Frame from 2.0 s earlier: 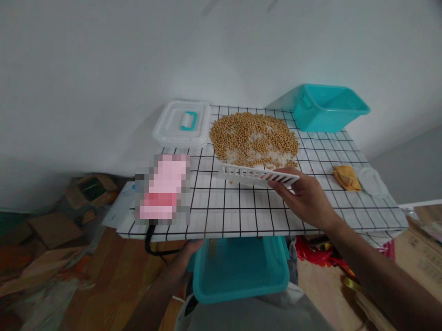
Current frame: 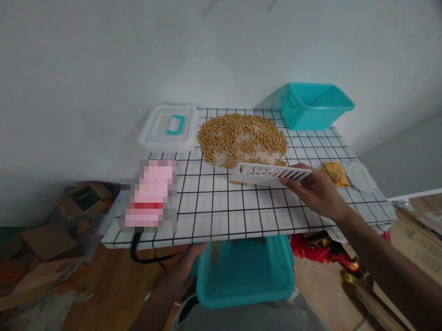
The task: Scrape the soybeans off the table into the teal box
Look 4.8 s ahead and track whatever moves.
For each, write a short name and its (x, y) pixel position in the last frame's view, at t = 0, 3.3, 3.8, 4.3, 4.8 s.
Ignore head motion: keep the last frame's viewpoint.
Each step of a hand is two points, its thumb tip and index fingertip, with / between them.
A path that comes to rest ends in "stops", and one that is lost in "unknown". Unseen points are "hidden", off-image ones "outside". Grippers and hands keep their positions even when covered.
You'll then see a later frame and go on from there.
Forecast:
white slotted plastic scraper: (269, 174) (238, 153) (237, 154) (234, 158) (234, 164)
left hand: (209, 244)/(214, 248) (216, 240)/(219, 237) (208, 243)/(214, 246) (202, 243)/(209, 247) (201, 244)/(206, 248)
right hand: (284, 181)/(279, 175) (255, 156)/(249, 153) (254, 159)/(248, 154) (251, 162)/(246, 158) (251, 167)/(244, 163)

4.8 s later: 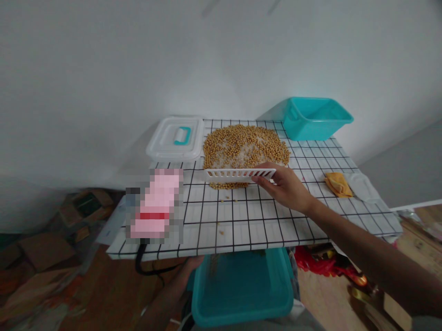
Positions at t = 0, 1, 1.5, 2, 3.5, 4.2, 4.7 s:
white slotted plastic scraper: (240, 175) (242, 189) (245, 184) (244, 185) (254, 229) (269, 230) (265, 229)
teal plastic box: (242, 286) (245, 283) (247, 283) (246, 284) (245, 284) (249, 281) (250, 281)
left hand: (205, 255)/(210, 259) (206, 255)/(214, 256) (208, 255)/(216, 260) (207, 255)/(215, 260) (207, 254)/(214, 261) (210, 253)/(217, 260) (213, 252)/(220, 254)
right hand: (257, 178)/(250, 173) (259, 193)/(253, 188) (261, 190)/(255, 184) (261, 190)/(254, 185) (276, 228)/(263, 222) (287, 228)/(277, 222) (285, 241)/(273, 230)

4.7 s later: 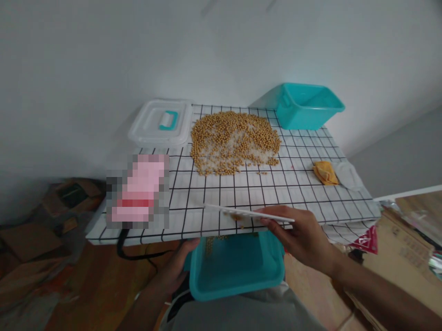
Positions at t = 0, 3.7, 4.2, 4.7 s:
white slotted plastic scraper: (249, 213) (267, 194) (273, 221) (273, 228)
teal plastic box: (236, 264) hidden (247, 263) (243, 264)
right hand: (268, 225)/(256, 214) (281, 198)/(272, 191) (291, 228)/(281, 220) (289, 237)/(279, 227)

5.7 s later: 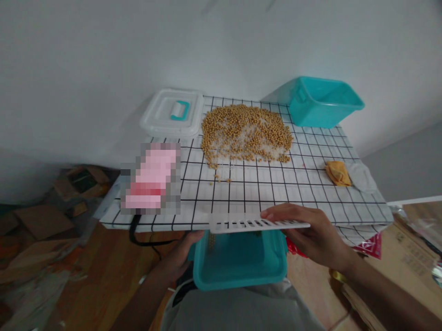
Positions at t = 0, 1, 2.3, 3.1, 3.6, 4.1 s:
white slotted plastic scraper: (258, 222) (237, 174) (269, 221) (263, 148) (225, 127) (229, 143)
right hand: (282, 228)/(269, 220) (254, 180)/(248, 174) (289, 227)/(276, 217) (275, 156)/(272, 148) (241, 130)/(237, 128) (247, 144)/(240, 139)

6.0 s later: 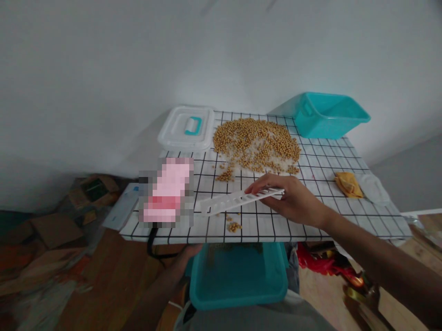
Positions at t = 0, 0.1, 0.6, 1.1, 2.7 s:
white slotted plastic scraper: (240, 200) (239, 203) (245, 231) (261, 231) (246, 205)
right hand: (261, 198)/(252, 194) (260, 205)/(249, 201) (269, 228)/(258, 226) (283, 234)/(274, 227) (266, 206)/(257, 202)

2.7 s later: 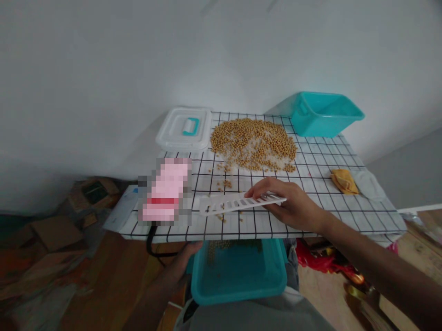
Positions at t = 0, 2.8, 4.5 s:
white slotted plastic scraper: (242, 202) (249, 205) (251, 230)
right hand: (262, 203)/(252, 199) (269, 209)/(259, 204) (274, 230)/(263, 225)

